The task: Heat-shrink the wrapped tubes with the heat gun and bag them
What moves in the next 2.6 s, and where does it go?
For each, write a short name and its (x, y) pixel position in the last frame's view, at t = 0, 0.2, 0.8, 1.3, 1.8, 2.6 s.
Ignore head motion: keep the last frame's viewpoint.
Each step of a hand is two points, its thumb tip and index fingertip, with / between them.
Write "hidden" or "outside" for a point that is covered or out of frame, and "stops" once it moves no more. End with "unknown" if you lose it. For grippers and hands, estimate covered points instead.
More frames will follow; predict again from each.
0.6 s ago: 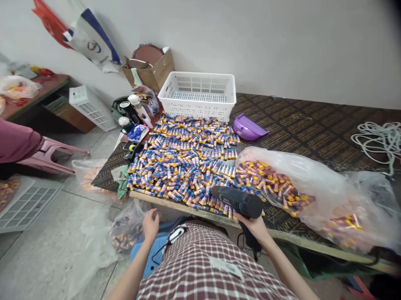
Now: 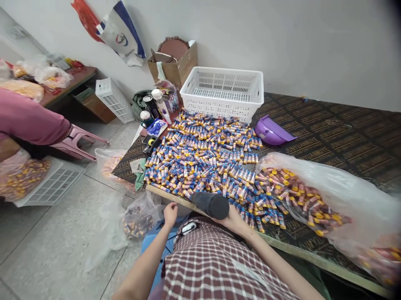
black heat gun: (212, 205) (221, 193) (225, 169) (249, 155) (249, 151) (181, 164)
left hand: (175, 207)/(176, 204) (171, 201)/(171, 198) (165, 183)/(158, 181) (158, 179)/(150, 177) (157, 181)/(149, 180) (153, 196)/(148, 197)
right hand: (214, 217)/(213, 212) (219, 205)/(219, 199) (220, 177)/(221, 173) (242, 160)/(244, 160) (241, 157)/(244, 159) (180, 174)/(179, 168)

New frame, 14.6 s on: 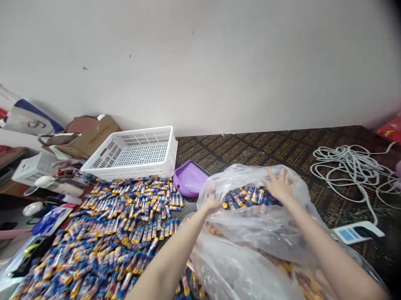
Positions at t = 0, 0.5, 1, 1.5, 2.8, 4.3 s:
purple plastic dustpan: (190, 179) (190, 173) (194, 147) (151, 149) hidden outside
clear plastic bag of blue-wrapped tubes: (254, 208) (252, 208) (258, 203) (215, 184) (211, 184) (211, 184)
right hand: (259, 177)/(265, 168) (224, 227)/(226, 205) (229, 196)/(229, 202) (177, 181)/(177, 184) outside outside

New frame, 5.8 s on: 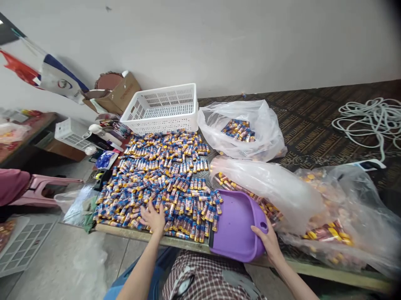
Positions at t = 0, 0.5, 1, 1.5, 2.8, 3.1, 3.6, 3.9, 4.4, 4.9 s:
purple plastic dustpan: (238, 226) (218, 214) (191, 206) hidden (182, 213) (179, 212) (179, 215) (178, 211) stops
bunch of blue and yellow wrapped tubes: (188, 212) (172, 202) (167, 192) (165, 191) (176, 201) (176, 201) (171, 201) (167, 196) (170, 190) (169, 194)
left hand: (162, 204)/(154, 200) (157, 199)/(148, 199) (166, 184)/(161, 180) (162, 176)/(164, 175) (161, 210)/(163, 211) (156, 232)/(160, 225) (159, 217)/(160, 215) (137, 181)/(135, 180) (152, 164)/(150, 165) (160, 169)/(162, 166)
right hand: (253, 223)/(262, 211) (232, 218)/(246, 209) (200, 211)/(210, 209) unknown

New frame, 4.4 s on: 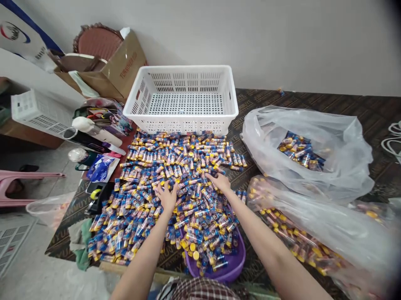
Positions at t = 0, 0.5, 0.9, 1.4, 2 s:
purple plastic dustpan: (216, 252) (216, 252) (216, 252) (217, 260) (243, 265)
bunch of blue and yellow wrapped tubes: (202, 221) (204, 232) (213, 239) (214, 244) (241, 250)
left hand: (175, 185)/(169, 182) (190, 195)/(189, 188) (219, 221)/(215, 207) (221, 229)/(217, 215) (275, 252)/(265, 234)
right hand: (210, 175)/(216, 177) (203, 214)/(209, 199) (204, 268)/(208, 237) (236, 260)/(237, 247) (276, 285)/(269, 266)

